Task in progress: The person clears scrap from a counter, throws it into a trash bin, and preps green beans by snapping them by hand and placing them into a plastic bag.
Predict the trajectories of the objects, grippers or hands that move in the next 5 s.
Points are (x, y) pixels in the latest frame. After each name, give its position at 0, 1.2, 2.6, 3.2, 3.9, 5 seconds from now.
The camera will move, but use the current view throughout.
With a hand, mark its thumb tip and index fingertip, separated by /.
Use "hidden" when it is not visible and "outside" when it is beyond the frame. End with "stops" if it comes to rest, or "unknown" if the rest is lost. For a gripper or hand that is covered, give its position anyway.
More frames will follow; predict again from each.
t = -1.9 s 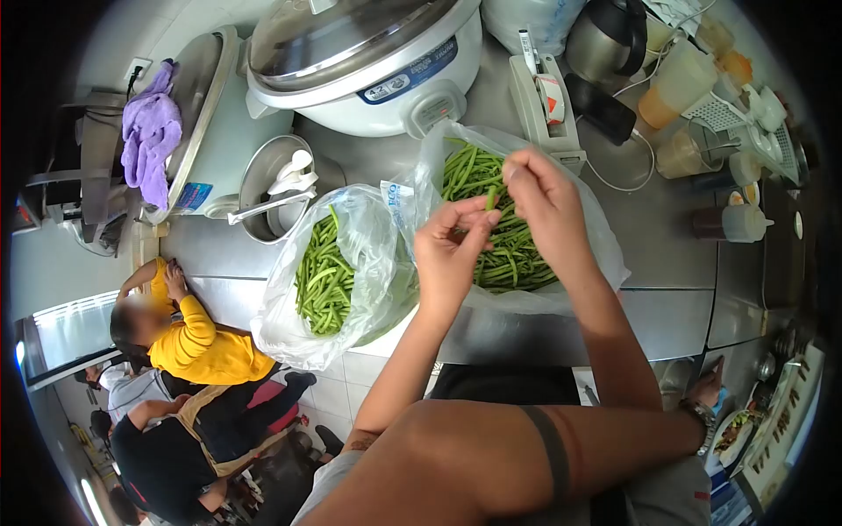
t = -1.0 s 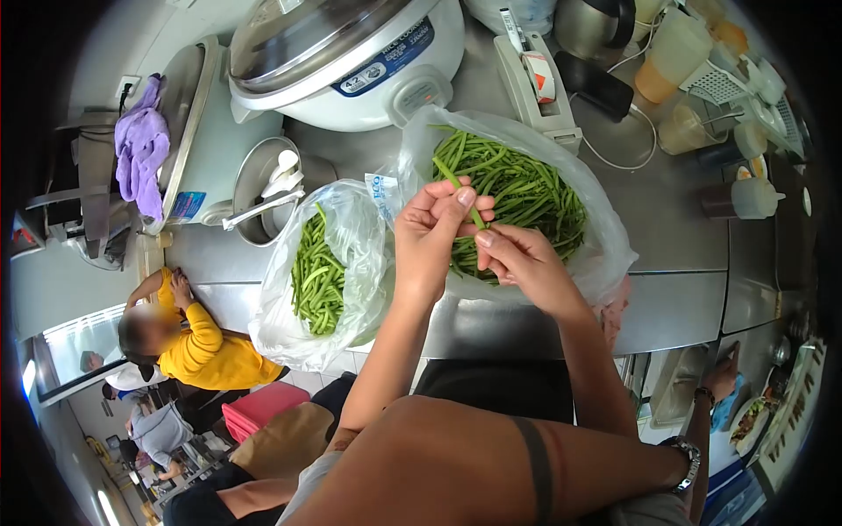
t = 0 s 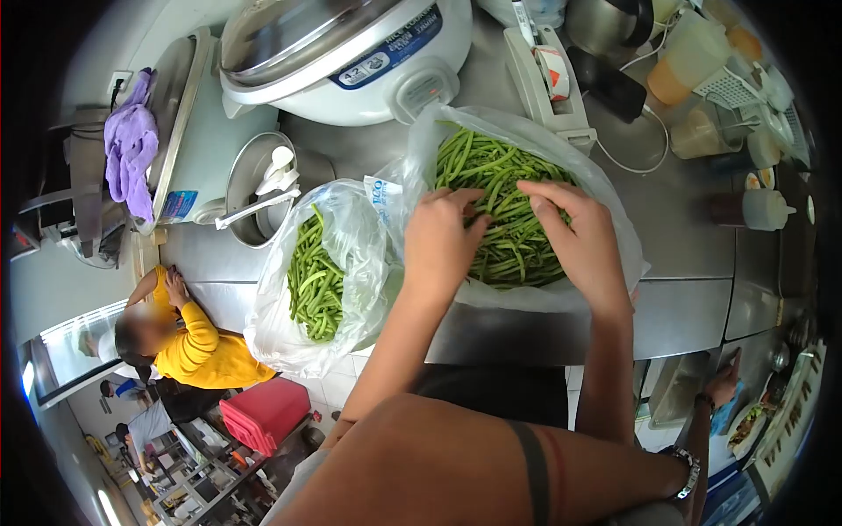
green bean: hidden (499, 196) (476, 185) (328, 227) hidden hidden
left hand: (482, 219)/(478, 197) (478, 203)/(485, 183) (475, 171)/(476, 151) (354, 219)/(327, 189) (542, 344)/(526, 343) (465, 152)/(456, 147)
right hand: (540, 200)/(530, 185) (516, 192)/(521, 193) (468, 233)/(454, 246) (416, 247)/(403, 259) (476, 150)/(464, 140) (500, 145)/(484, 125)

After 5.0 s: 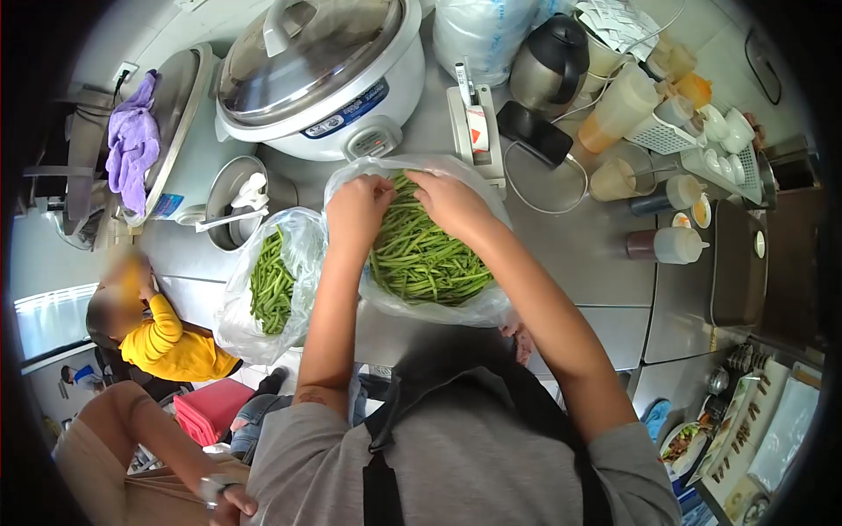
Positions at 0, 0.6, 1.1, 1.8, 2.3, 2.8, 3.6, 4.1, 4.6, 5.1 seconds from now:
green bean: hidden (422, 217) (434, 242) (416, 248) (408, 253) (374, 281) hidden hidden hidden hidden
green bean: hidden hidden hidden hidden hidden hidden hidden (441, 310) (420, 279) (399, 248)
left hand: (393, 195)/(387, 190) (407, 222)/(410, 209) (425, 255)/(426, 247) (417, 252)/(424, 242) (402, 236)/(412, 226) (369, 263)/(385, 257) (391, 279)/(387, 252) (427, 305)/(445, 295) (418, 302)/(417, 303) (392, 245)/(401, 234)
right hand: (421, 191)/(412, 174) (437, 221)/(441, 220) (446, 234)/(436, 246) (448, 275)/(453, 283) (412, 284)/(411, 283) (375, 299)/(380, 295) (414, 268)/(417, 256) (449, 332)/(461, 328) (435, 302)/(429, 304) (424, 271)/(420, 264)

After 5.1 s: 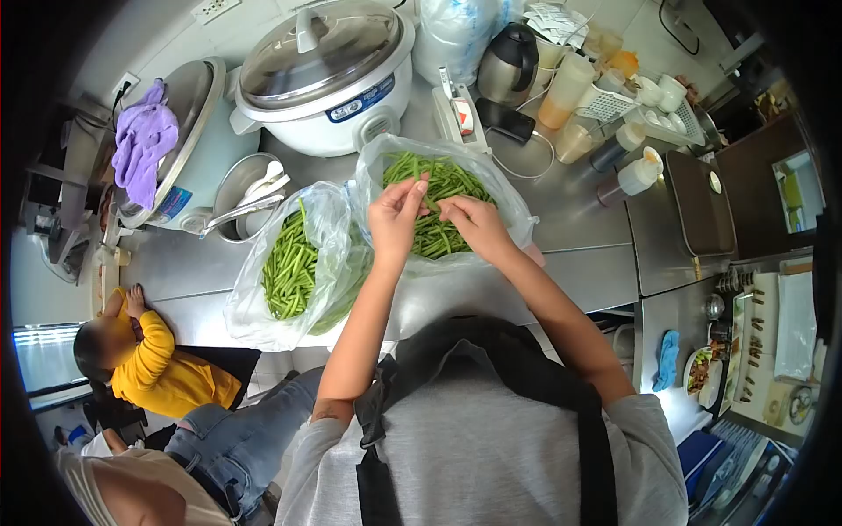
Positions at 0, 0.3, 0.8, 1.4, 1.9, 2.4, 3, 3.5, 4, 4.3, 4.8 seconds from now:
green bean: (424, 192) (424, 201) (338, 226) hidden hidden hidden hidden hidden hidden hidden hidden
wooden clothespin: (696, 267) (696, 267) (696, 267) (696, 267) (734, 291) (763, 313) hidden hidden hidden hidden hidden
green bean: hidden hidden hidden hidden hidden hidden hidden hidden hidden (434, 215) (428, 253)
left hand: (421, 184)/(425, 179) (410, 184)/(419, 179) (318, 232)/(328, 224) (344, 220)/(345, 239) (669, 292)/(679, 290) (678, 305)/(683, 303) (666, 303)/(666, 299) (540, 252)/(544, 238) (419, 182)/(420, 175) (419, 222)/(429, 209) (433, 256)/(431, 242)
right hand: (446, 211)/(441, 208) (437, 213)/(440, 213) (452, 200)/(444, 191) (685, 249)/(686, 247) (736, 293)/(740, 292) (763, 312)/(766, 313) (734, 290)/(725, 301) (637, 266)/(628, 249) (462, 195)/(466, 195) (440, 215)/(452, 227) (463, 219)/(462, 242)

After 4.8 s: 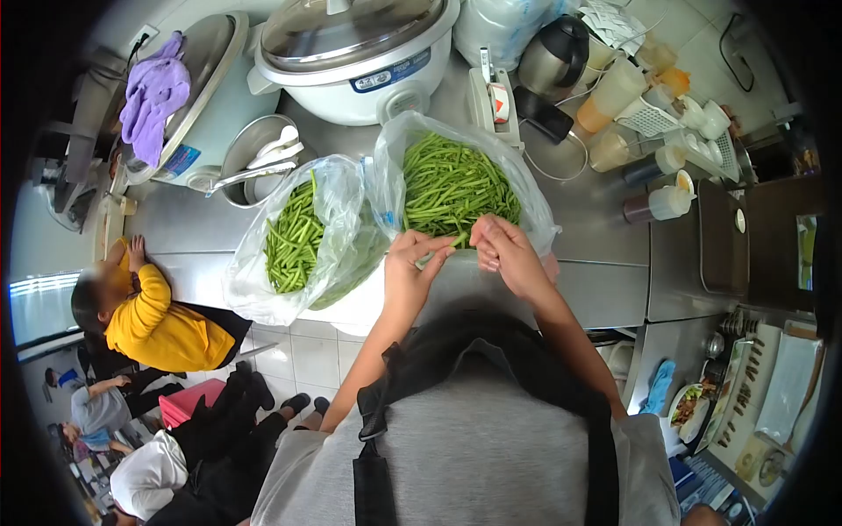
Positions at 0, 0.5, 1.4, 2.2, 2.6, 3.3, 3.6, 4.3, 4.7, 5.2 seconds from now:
green bean: (441, 250) (433, 219) (426, 179) hidden hidden hidden hidden hidden hidden hidden
green bean: hidden hidden hidden (456, 193) (442, 203) (441, 196) (408, 186) hidden hidden hidden
green bean: hidden hidden hidden hidden hidden hidden hidden (460, 203) (479, 209) (457, 213)
left hand: (446, 252)/(446, 238) (434, 219)/(429, 198) (422, 169)/(430, 167) (444, 198)/(449, 189) (459, 203)/(459, 200) (442, 195)/(446, 200) (414, 190)/(416, 197) (447, 212)/(442, 198) (458, 214)/(460, 200) (469, 215)/(468, 207)
right hand: (483, 221)/(479, 245) (452, 243)/(450, 261) (485, 202)/(476, 211) (469, 203)/(474, 202) (491, 184)/(476, 191) (477, 190)/(467, 203) (479, 188)/(468, 190) (475, 209)/(473, 197) (495, 220)/(505, 226) (532, 171)/(520, 189)

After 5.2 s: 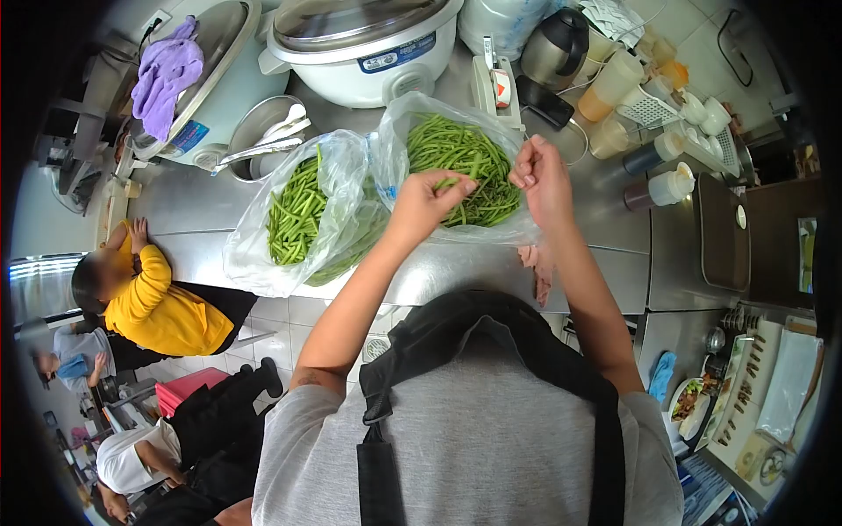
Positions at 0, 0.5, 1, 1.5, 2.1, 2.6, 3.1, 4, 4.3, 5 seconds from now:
green bean: (458, 183) (451, 157) (434, 174) (338, 189) hidden hidden hidden hidden hidden hidden
green bean: hidden hidden hidden hidden (455, 188) (455, 167) (445, 176) (429, 176) hidden hidden
left hand: (470, 184)/(469, 178) (450, 147)/(456, 154) (450, 167)/(450, 170) (359, 175)/(354, 178) (448, 193)/(449, 179) (464, 168)/(463, 167) (440, 152)/(447, 153) (424, 157)/(435, 153) (460, 200)/(447, 193) (455, 170)/(449, 161)
right hand: (531, 143)/(519, 160) (458, 179)/(443, 189) (474, 154)/(465, 161) (466, 174)/(463, 176) (464, 195)/(472, 191) (492, 143)/(485, 150) (456, 191)/(453, 208) (482, 181)/(485, 190) (493, 201)/(496, 196) (471, 210)/(469, 214)

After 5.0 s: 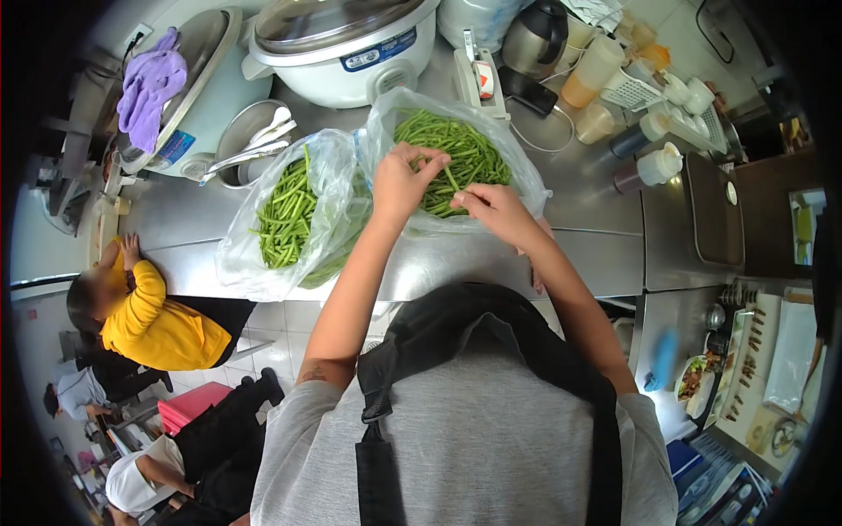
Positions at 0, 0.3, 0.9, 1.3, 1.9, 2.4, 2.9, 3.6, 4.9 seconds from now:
green bean: (450, 178) (456, 177) (438, 173) (372, 152) hidden hidden hidden hidden hidden
green bean: hidden hidden hidden hidden (442, 192) (461, 170) (445, 158) hidden hidden
left hand: (443, 161)/(437, 152) (451, 185)/(453, 171) (440, 156)/(440, 164) (369, 138)/(375, 154) (433, 196)/(432, 178) (464, 173)/(455, 172) (438, 135)/(433, 144) (399, 183)/(385, 179) (447, 152)/(445, 150)
right hand: (462, 200)/(460, 204) (468, 178)/(469, 186) (446, 183)/(436, 187) (450, 172)/(445, 175) (454, 190)/(457, 184) (487, 155)/(479, 158) (449, 183)/(447, 193) (470, 165)/(455, 152) (464, 181)/(456, 187)

